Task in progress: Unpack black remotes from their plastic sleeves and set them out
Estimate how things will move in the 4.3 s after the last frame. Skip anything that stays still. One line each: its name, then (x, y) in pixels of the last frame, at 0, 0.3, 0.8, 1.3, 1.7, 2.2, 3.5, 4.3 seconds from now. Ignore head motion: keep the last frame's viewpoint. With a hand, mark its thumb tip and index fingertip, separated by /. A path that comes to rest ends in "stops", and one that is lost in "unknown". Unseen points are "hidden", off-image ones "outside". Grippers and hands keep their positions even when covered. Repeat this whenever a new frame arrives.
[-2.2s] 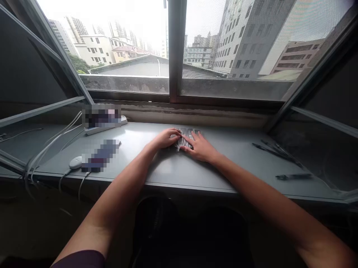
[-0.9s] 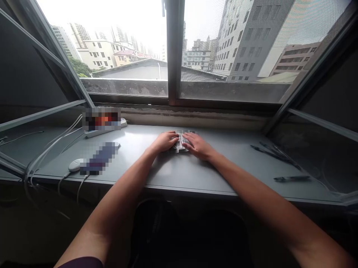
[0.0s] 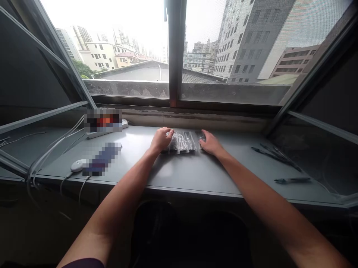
black remote control: (201, 140) (204, 137) (197, 134) (176, 136) (173, 140) (172, 141) (175, 141) (180, 145)
clear plastic sleeve: (200, 138) (203, 135) (195, 131) (174, 134) (173, 140) (172, 141) (171, 136) (171, 131)
left hand: (173, 130)/(175, 134) (173, 130)/(175, 134) (174, 127)/(177, 133) (164, 121)/(166, 125) (163, 121)/(166, 126) (162, 123)/(168, 126) (169, 124)/(173, 129) (171, 125)/(168, 133)
right hand: (199, 140)/(202, 130) (201, 141)/(205, 131) (193, 129)/(192, 131) (172, 136)/(172, 137) (172, 144)/(173, 144) stops

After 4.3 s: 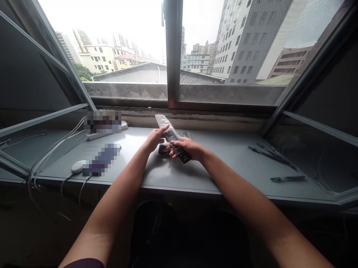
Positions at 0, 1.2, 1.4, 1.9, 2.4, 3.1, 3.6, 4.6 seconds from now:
black remote control: (178, 146) (188, 134) (182, 141) (178, 159) (178, 160) (178, 152) (183, 142) (181, 139)
clear plastic sleeve: (169, 132) (163, 130) (163, 129) (161, 139) (161, 138) (145, 142) (136, 145) (132, 146)
right hand: (169, 143)/(171, 143) (180, 128)/(178, 127) (175, 137)/(170, 136) (172, 164)/(163, 163) (172, 165)/(162, 163) (170, 152)/(167, 152) (182, 129)/(171, 134) (180, 130)/(177, 130)

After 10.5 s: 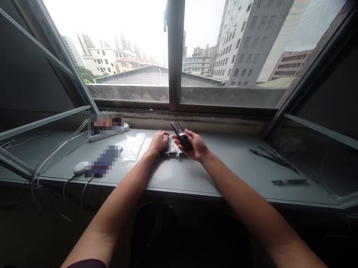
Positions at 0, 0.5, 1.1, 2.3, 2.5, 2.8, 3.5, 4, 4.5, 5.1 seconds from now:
black remote control: (182, 137) (182, 138) (179, 139) (178, 140) (177, 139) (176, 138) (176, 134) (176, 128) (200, 134) (195, 144)
right hand: (184, 131)/(179, 133) (183, 130)/(179, 133) (180, 134)/(176, 135) (174, 142)/(176, 136) (174, 141)/(175, 136) (177, 133)/(177, 128) (177, 134)/(181, 122) (180, 137)/(191, 116) (200, 133)/(204, 123) (194, 142)/(196, 138)

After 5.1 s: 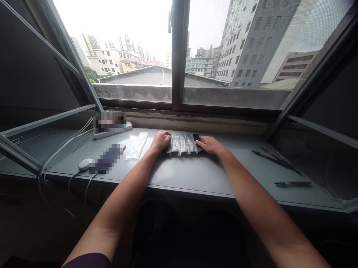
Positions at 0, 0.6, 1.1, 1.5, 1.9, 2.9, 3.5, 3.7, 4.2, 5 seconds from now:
black remote control: (191, 144) (191, 144) (190, 144) (193, 141) (191, 133) (176, 135) (182, 143) (180, 143) (180, 144) (181, 147)
clear plastic sleeve: (191, 144) (191, 144) (190, 143) (192, 141) (189, 133) (175, 132) (182, 143) stops
left hand: (168, 136)/(172, 136) (169, 136)/(173, 137) (170, 136)/(172, 137) (169, 136)/(173, 136) (172, 130)/(174, 132) (173, 128)/(172, 125) (174, 126)/(173, 129) (171, 124)/(170, 130) (171, 126)/(172, 130) (173, 125)/(173, 133)
right hand: (196, 141)/(198, 138) (196, 142)/(196, 142) (191, 154)/(196, 152) (192, 141)/(198, 143) (190, 135)/(194, 136) (180, 137)/(183, 129) (178, 145)/(177, 147) (178, 148)/(177, 149) stops

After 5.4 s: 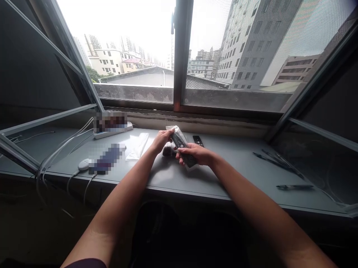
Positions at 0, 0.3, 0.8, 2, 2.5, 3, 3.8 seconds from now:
black remote control: (183, 149) (184, 149) (185, 150) (187, 151) (191, 145) (192, 146) (185, 158)
clear plastic sleeve: (181, 144) (181, 142) (180, 139) (177, 135) (160, 131) (173, 138) (170, 137)
left hand: (176, 128)/(174, 137) (176, 128)/(174, 139) (177, 129)/(175, 141) (178, 130)/(177, 137) (153, 123)/(154, 128) (170, 128)/(169, 131) (173, 131)/(174, 131)
right hand: (178, 150)/(179, 151) (178, 149)/(179, 150) (179, 147)/(179, 148) (177, 147)/(180, 149) (182, 142)/(184, 146) (186, 138)/(177, 138) (178, 158)/(171, 160)

